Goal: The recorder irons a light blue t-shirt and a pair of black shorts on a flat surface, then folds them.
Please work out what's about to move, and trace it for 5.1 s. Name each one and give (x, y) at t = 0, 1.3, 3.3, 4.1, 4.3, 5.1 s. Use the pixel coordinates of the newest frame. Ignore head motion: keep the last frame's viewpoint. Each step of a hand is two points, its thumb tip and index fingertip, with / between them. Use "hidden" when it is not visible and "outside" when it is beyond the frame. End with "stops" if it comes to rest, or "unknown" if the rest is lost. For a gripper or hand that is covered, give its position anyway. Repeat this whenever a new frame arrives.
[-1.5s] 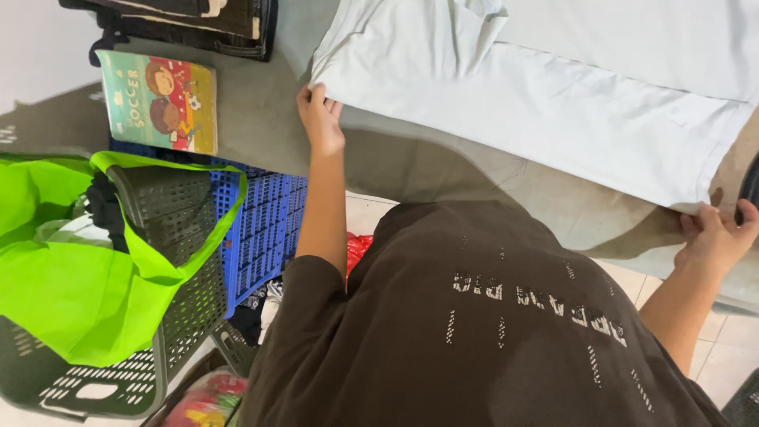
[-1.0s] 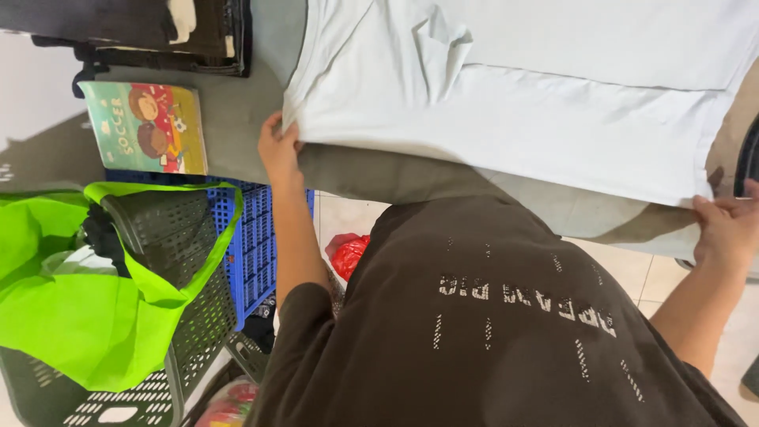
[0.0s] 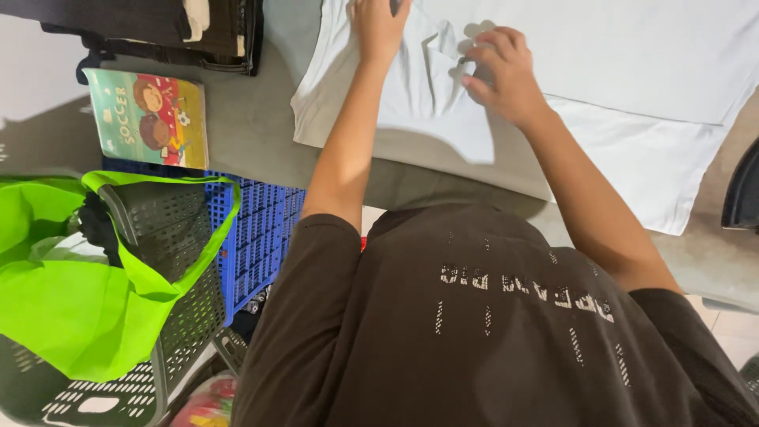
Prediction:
light blue t-shirt: (534, 89) (505, 100) (497, 102) (478, 129) (486, 130) (485, 133)
left hand: outside (358, 80)/(335, 56) (338, 40)/(324, 29) (327, 91)/(315, 93) (334, 62)/(323, 57) outside
right hand: (470, 87)/(472, 63) (431, 132)/(421, 117) (734, 161)/(739, 155) (484, 123)/(483, 103) (435, 100)/(444, 57) (614, 196)/(648, 176)

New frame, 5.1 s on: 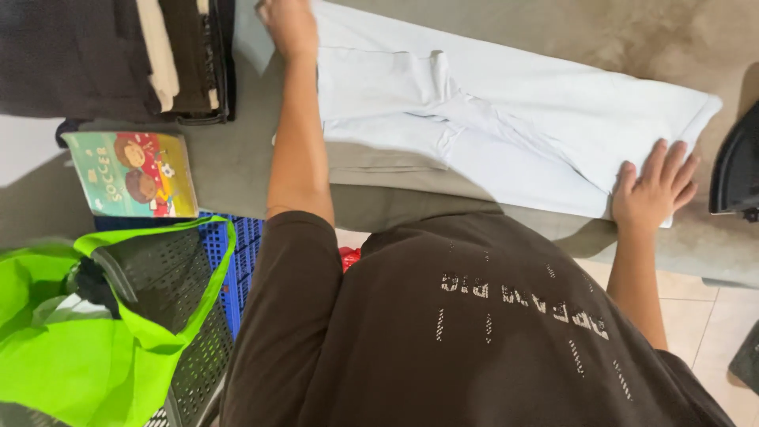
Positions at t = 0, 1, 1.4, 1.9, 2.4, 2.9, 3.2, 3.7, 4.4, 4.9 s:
light blue t-shirt: (492, 119) (438, 112) (398, 112) (393, 104) (386, 100) (493, 73) (490, 92) (503, 69) (493, 71) (494, 63)
black iron with wooden handle: (738, 172) (738, 172) (738, 172) (738, 172) (738, 172) (738, 172) (738, 172) (738, 172) (618, 128) (580, 25)
left hand: outside (454, 109)/(463, 71) (341, 103)/(336, 82) (297, 102)/(297, 53) (337, 109)/(336, 85) (396, 60)/(424, 57) (396, 96)/(425, 97) (410, 87)/(406, 86) outside outside
right hand: (630, 169)/(664, 146) (544, 124)/(553, 87) (459, 113)/(458, 87) (460, 123)/(489, 78) (456, 138)/(457, 103) (502, 201)/(465, 175) (516, 210)/(502, 190) unknown

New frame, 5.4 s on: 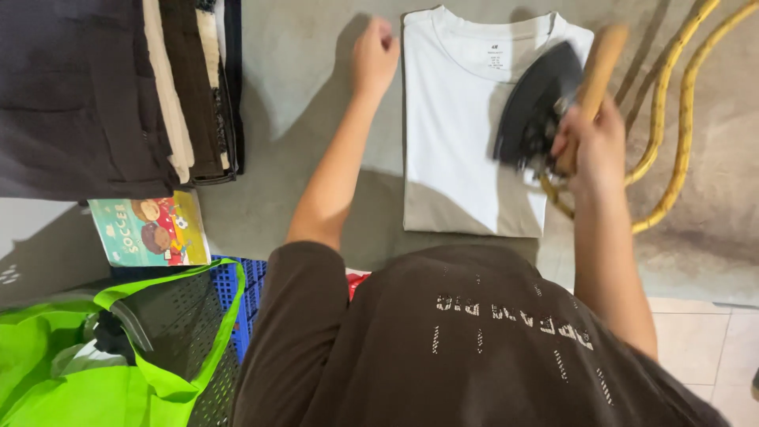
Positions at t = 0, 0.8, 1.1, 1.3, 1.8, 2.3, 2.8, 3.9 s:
black iron with wooden handle: (546, 109) (427, 88) (420, 132) (446, 158) (559, 143) (470, 191) (430, 212) (583, 112)
left hand: (397, 39)/(391, 31) (417, 223)/(406, 222) (410, 230)/(399, 224) (407, 229)/(397, 228) (414, 238)/(406, 238) (405, 234)/(399, 232) (389, 231)/(383, 230) (402, 224)/(398, 226)
right hand: (571, 111)/(577, 95) (436, 55)/(438, 40) (435, 122)/(438, 80) (466, 151)/(476, 111) (580, 133)/(595, 113) (493, 179)/(495, 153) (447, 208)/(445, 187) (601, 95)/(606, 79)

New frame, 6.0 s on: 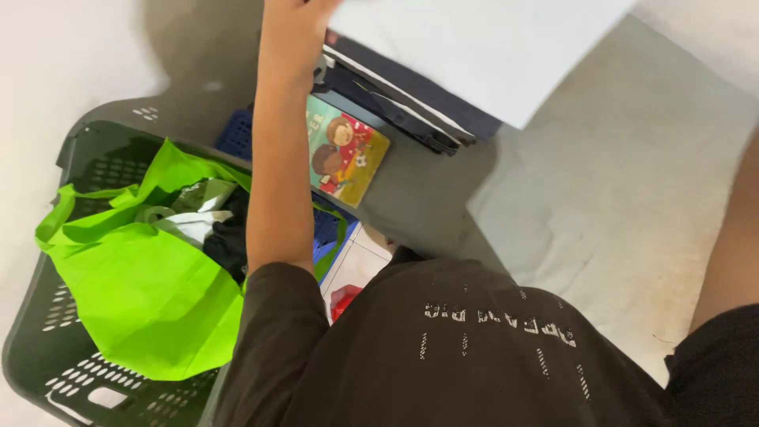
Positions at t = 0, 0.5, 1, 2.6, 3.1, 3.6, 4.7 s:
light blue t-shirt: (486, 42) (434, 24) (460, 32) hidden hidden hidden hidden
black shorts: (229, 237) (229, 237) (229, 237) hidden (417, 156) (467, 157) (527, 132)

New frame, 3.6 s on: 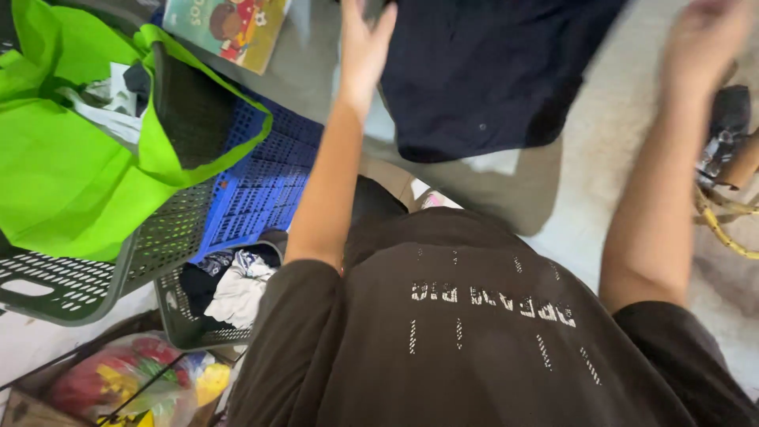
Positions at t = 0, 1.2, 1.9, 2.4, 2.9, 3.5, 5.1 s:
black shorts: (486, 71) (574, 37) (532, 73) (512, 89) (505, 97) (513, 108) (524, 85)
left hand: (394, 2)/outside (420, 14)/outside unknown
right hand: (699, 21)/(707, 3) (726, 40)/(737, 33) unknown

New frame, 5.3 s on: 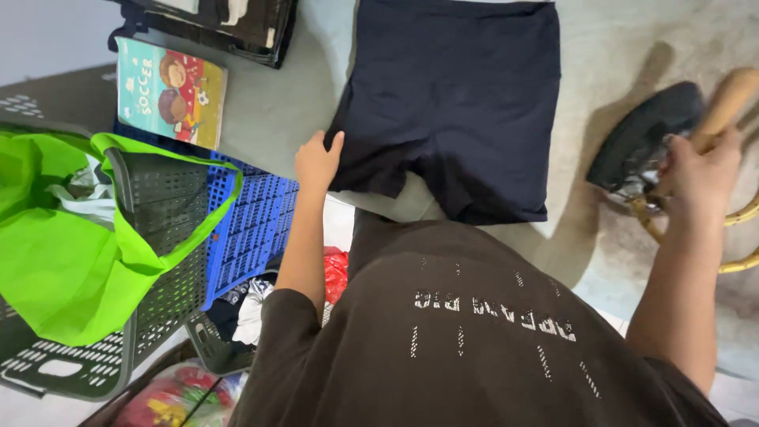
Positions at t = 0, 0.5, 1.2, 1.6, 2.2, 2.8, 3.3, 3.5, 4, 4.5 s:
black iron with wooden handle: (652, 142) (444, 70) (348, 73) (470, 71) (433, 201) (602, 176) (610, 185) stops
black shorts: (451, 107) (425, 123) (425, 123) (425, 123) (425, 123) (425, 123) (440, 115) (461, 108) (548, 81) (532, 82)
left hand: (340, 131)/(322, 134) (322, 136)/(318, 146) (312, 131)/(311, 146) (314, 132)/(310, 148) (313, 130)/(308, 148) (332, 142)/(326, 136) (482, 200)/(483, 194) (510, 206)/(537, 183) (415, 64)/(415, 46) (412, 8)/(400, 11)
right hand: (675, 140)/(697, 127) (494, 51)/(490, 20) (397, 35)/(404, 27) (535, 46)/(555, 12) (456, 196)/(476, 188) (651, 151)/(668, 131) unknown

